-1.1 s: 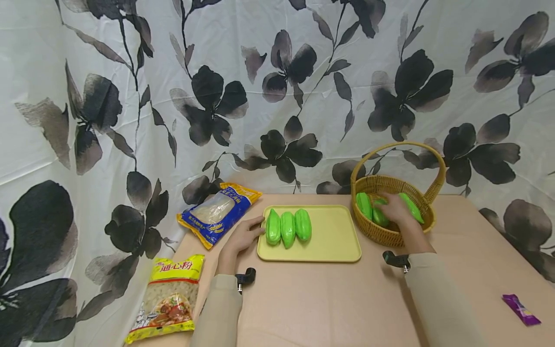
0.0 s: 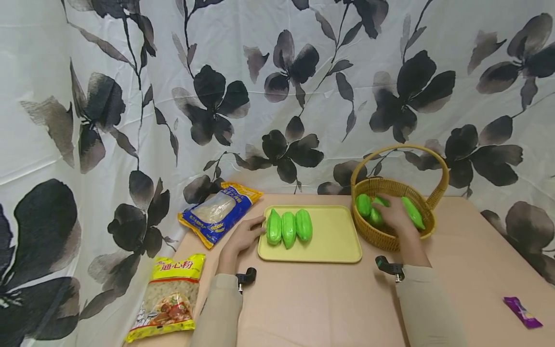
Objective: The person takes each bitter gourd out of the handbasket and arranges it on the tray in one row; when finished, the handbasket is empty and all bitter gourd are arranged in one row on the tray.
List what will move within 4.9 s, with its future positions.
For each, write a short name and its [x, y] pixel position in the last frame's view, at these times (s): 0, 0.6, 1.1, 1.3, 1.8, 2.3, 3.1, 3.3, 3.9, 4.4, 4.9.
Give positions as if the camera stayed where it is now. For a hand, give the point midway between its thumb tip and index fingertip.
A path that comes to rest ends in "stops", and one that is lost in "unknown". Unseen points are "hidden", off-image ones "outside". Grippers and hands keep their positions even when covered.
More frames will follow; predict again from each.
green bitter gourd: [378, 212] [380, 194] [378, 184] [372, 179] [346, 184] [330, 198] [322, 221] [322, 223] stops
right hand: [375, 198] [378, 185] [376, 175] [370, 173] [344, 181] [324, 195] [316, 216] stops

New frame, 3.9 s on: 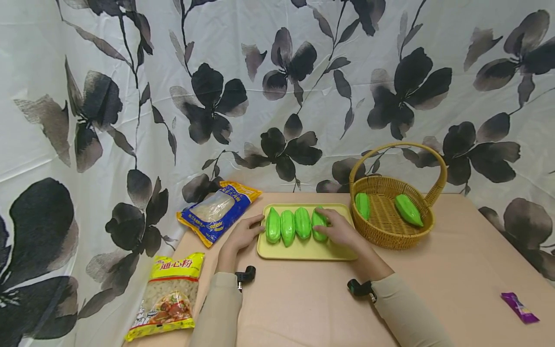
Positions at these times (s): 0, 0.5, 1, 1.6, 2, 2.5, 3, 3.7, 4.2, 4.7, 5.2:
right hand: [314, 218] [313, 218] [313, 217] [323, 199] [338, 189] [350, 186] [362, 189] [360, 192] [359, 197] stops

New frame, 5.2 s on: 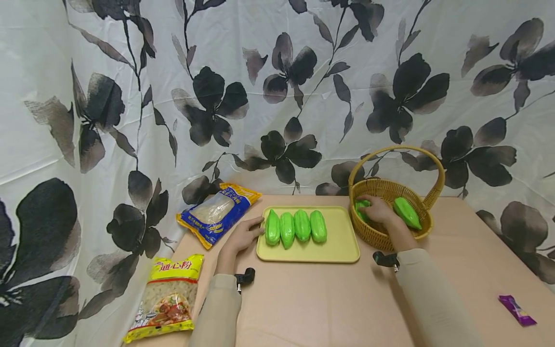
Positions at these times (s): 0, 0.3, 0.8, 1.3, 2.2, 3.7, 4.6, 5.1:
green bitter gourd: [362, 211] [363, 211] [366, 205] [366, 197] [349, 195] [332, 222] [332, 227] [332, 226]
right hand: [357, 204] [358, 205] [361, 194] [364, 188] [347, 189] [326, 215] [325, 221] [324, 221]

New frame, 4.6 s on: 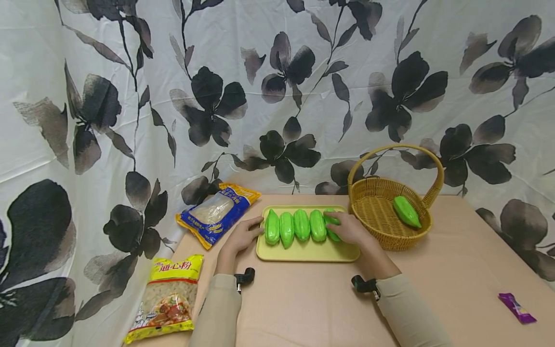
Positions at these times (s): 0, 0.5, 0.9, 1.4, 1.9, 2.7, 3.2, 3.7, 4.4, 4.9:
green bitter gourd: [406, 212] [406, 212] [406, 212] [406, 212] [406, 212] [406, 212] [406, 212] [397, 205] [395, 214] [392, 204]
right hand: [324, 219] [324, 220] [326, 217] [327, 204] [343, 190] [385, 188] [390, 197] [389, 201] [389, 206] [384, 194]

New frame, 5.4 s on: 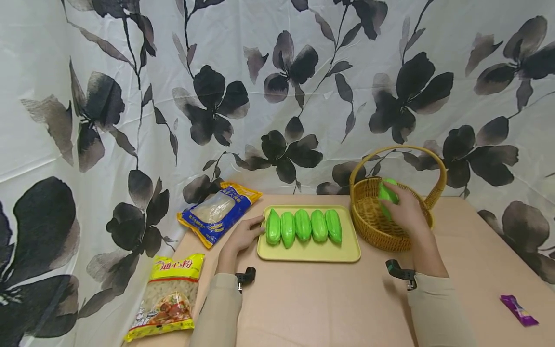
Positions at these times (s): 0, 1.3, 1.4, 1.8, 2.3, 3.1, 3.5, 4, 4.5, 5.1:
green bitter gourd: [388, 198] [348, 209] [346, 211] [343, 214] [341, 218] stops
right hand: [382, 190] [343, 202] [342, 204] [338, 209] [334, 216] [334, 216] [334, 218] [335, 222] stops

